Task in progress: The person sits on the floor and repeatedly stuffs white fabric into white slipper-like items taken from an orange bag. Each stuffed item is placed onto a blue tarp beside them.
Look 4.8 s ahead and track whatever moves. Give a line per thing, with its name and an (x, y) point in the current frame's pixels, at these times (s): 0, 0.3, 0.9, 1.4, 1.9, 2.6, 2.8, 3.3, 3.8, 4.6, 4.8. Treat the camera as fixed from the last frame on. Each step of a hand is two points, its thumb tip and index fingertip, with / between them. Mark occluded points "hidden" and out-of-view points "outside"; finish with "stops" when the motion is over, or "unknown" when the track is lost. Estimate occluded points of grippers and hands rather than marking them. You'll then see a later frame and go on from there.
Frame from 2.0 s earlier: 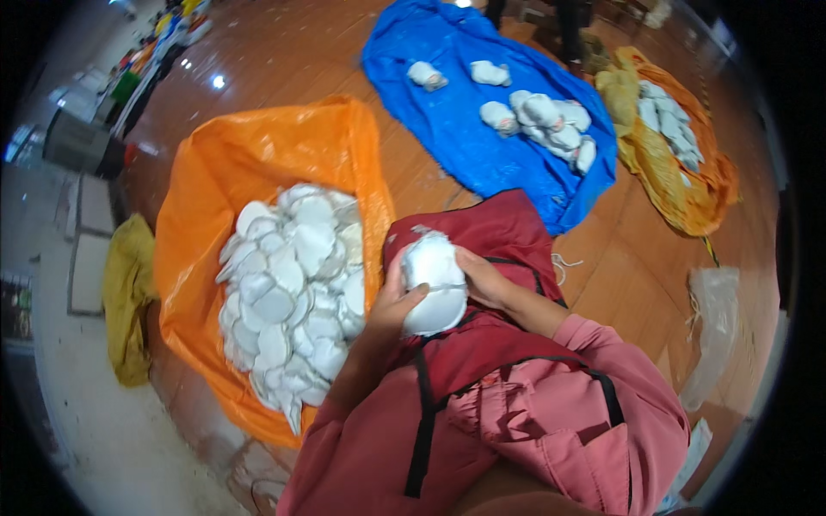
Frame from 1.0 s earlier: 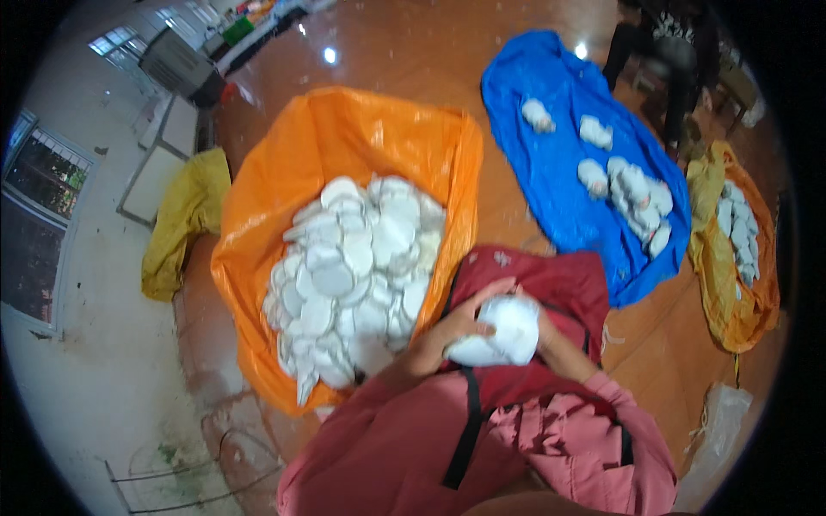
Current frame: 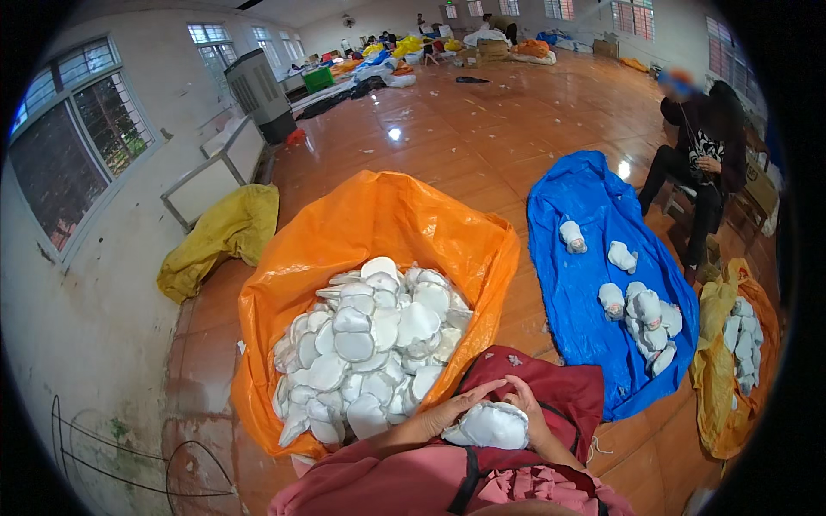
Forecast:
left hand: (473, 393)/(501, 383) (487, 405)/(506, 390) (491, 415)/(499, 386) (492, 437)/(508, 404) (495, 428)/(505, 401) (500, 430)/(510, 399) (488, 422)/(498, 394) (480, 412)/(496, 409) (484, 418)/(492, 416) (488, 430)/(493, 413) (488, 427)/(493, 408)
right hand: (506, 400)/(506, 377) (510, 404)/(511, 384) (509, 404)/(502, 392) (505, 406)/(494, 394) (491, 410)/(482, 398) (492, 409)/(482, 399) (506, 411)/(492, 393) (499, 440)/(483, 411) (486, 440)/(476, 418) (495, 422)/(487, 416) (491, 423)/(487, 413)

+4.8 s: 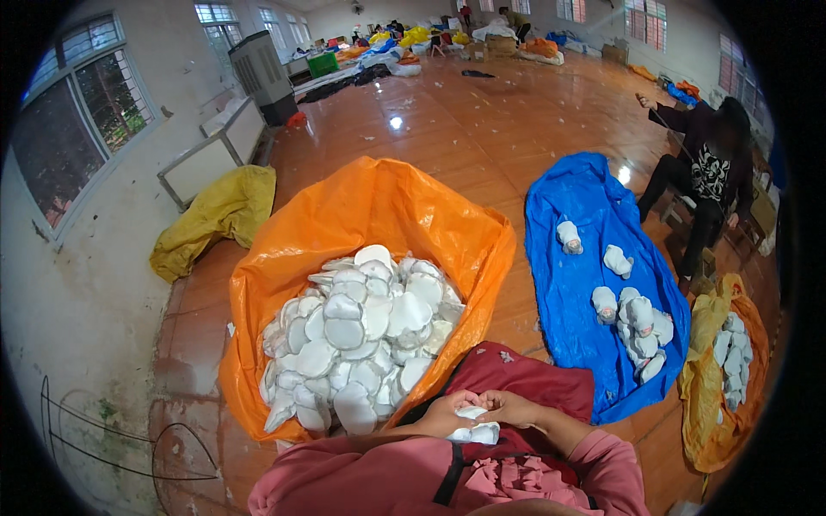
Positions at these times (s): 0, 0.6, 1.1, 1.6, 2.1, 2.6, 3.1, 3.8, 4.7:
left hand: (475, 423)/(481, 404) (467, 425)/(484, 414) (450, 435)/(477, 436) (449, 437)/(476, 429) (455, 429)/(476, 415) (470, 424)/(484, 411) (461, 428)/(478, 413) (467, 409)/(474, 390) (468, 408)/(467, 402)
right hand: (478, 419)/(475, 409) (477, 418)/(480, 413) (483, 431)/(480, 428) (483, 441)/(479, 420) (476, 441)/(481, 410) (475, 426)/(480, 401) (476, 417)/(474, 406) (467, 414)/(470, 401) (479, 441)/(476, 412)

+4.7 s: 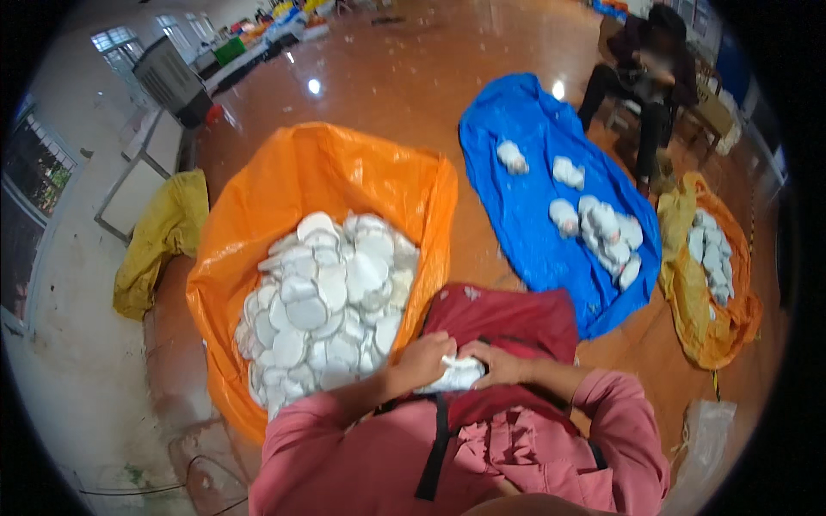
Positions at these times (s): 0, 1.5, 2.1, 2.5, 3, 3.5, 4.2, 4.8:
white fabric plush shell: (453, 374) (448, 352) (441, 359) (442, 364) (442, 362) (447, 365) (454, 370) (453, 371)
left hand: (450, 359)/(447, 354) (438, 375)/(441, 335) (431, 366)/(432, 337) (429, 370)/(434, 350) (428, 362)/(435, 347) (430, 369)/(440, 359) (429, 374)/(446, 367) (431, 380)/(446, 369)
right hand: (472, 389)/(459, 361) (448, 352)/(448, 331) (441, 353)/(443, 339) (444, 383)/(445, 348) (438, 370)/(445, 342) (456, 349)/(450, 347) (445, 351)/(442, 350) (445, 338)/(447, 347)

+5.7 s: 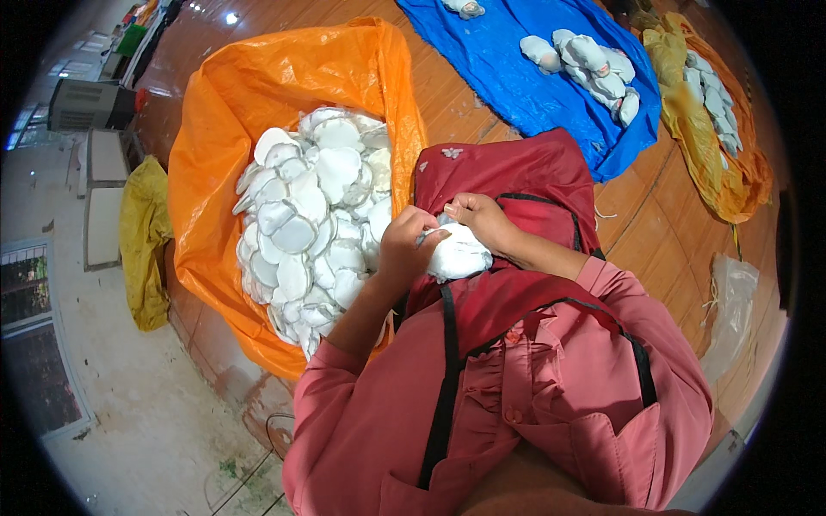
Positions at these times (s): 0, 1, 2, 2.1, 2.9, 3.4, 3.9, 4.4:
white fabric plush shell: (457, 252) (471, 240) (474, 246) (452, 226) (408, 192) (430, 198) (444, 221) (442, 217)
left hand: (443, 234)/(434, 227) (461, 222)/(473, 206) (464, 247)/(480, 233) (453, 241)/(472, 227) (432, 212)/(439, 175) (432, 222)/(440, 194) (444, 238)/(449, 203) (451, 228)/(455, 188)
right hand: (444, 206)/(451, 222) (455, 198)/(447, 201) (454, 210)/(451, 222) (452, 192)/(443, 203) (430, 197)/(434, 214) (447, 203)/(450, 221) (464, 208)/(469, 224) (452, 207)/(462, 232)

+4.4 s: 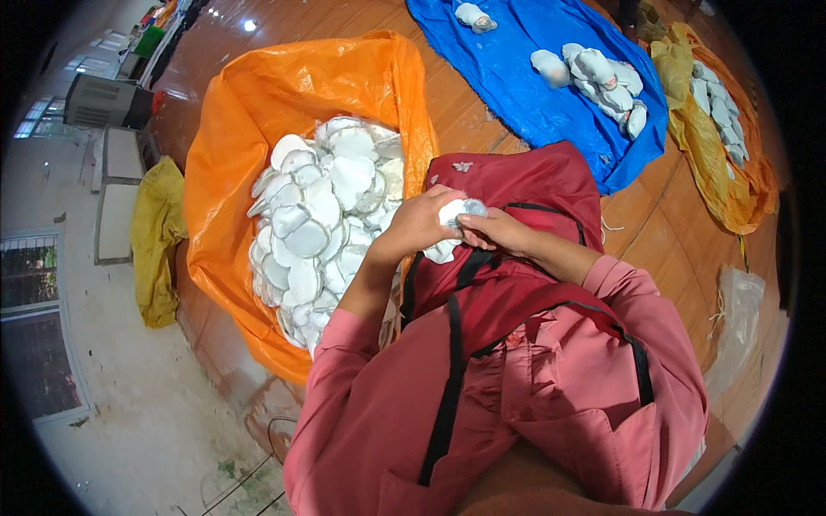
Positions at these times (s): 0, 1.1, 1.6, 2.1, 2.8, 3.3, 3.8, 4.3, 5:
white fabric plush shell: (450, 224) (454, 244) (450, 255) (446, 258) (447, 241) (450, 245) (453, 242) stops
left hand: (459, 236)/(464, 196) (457, 258)/(465, 202) (456, 260)/(455, 201) (450, 261)/(464, 222) (458, 248)/(436, 207) (461, 249)/(450, 208) (464, 249)/(447, 210) (464, 246)/(444, 205) (465, 244)/(436, 194)
right hand: (461, 215)/(470, 239) (470, 201)/(480, 226) (465, 220)/(466, 231) (463, 237)/(455, 224) (448, 228)/(458, 218) (453, 235)/(468, 233) (467, 228)/(477, 240) (467, 226)/(475, 224) (468, 226)/(468, 212)

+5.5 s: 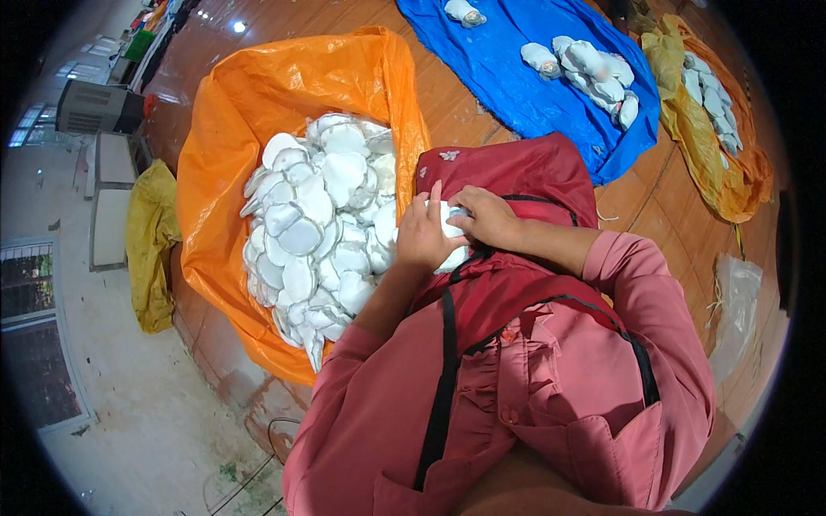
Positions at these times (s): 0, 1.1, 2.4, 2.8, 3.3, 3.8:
white fabric plush shell: (452, 235) (456, 240) (460, 242) (462, 241) (461, 246) (461, 250)
left hand: (461, 236)/(435, 181) (441, 203)/(433, 208) (439, 213)/(436, 204) stops
right hand: (455, 221)/(456, 207) (460, 229)/(467, 223) (465, 220)/(470, 220) (452, 223)/(458, 215) (448, 239)/(460, 222) (452, 236)/(464, 231)

